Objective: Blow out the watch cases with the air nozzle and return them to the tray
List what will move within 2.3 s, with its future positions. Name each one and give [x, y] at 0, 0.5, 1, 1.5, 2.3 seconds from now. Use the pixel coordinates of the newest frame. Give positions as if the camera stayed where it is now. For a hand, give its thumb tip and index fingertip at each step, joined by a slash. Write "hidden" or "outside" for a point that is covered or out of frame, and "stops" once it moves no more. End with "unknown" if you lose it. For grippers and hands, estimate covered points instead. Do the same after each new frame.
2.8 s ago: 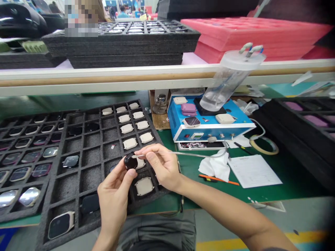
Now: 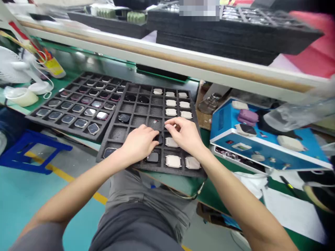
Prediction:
black watch case: [158, 139] [143, 131] [148, 137] [152, 142] [151, 146]
thin air nozzle with clear hose: [173, 125] [154, 123] [163, 130] [166, 134] [164, 135]
left hand: [156, 142]/[157, 136] [138, 124]/[148, 124] [160, 132]/[161, 136] [161, 135]/[163, 140] [163, 136]/[160, 142]
right hand: [167, 126]/[163, 126] [158, 122]/[157, 125] [164, 131]/[164, 134] [169, 131]/[164, 135] [169, 139]/[164, 134]

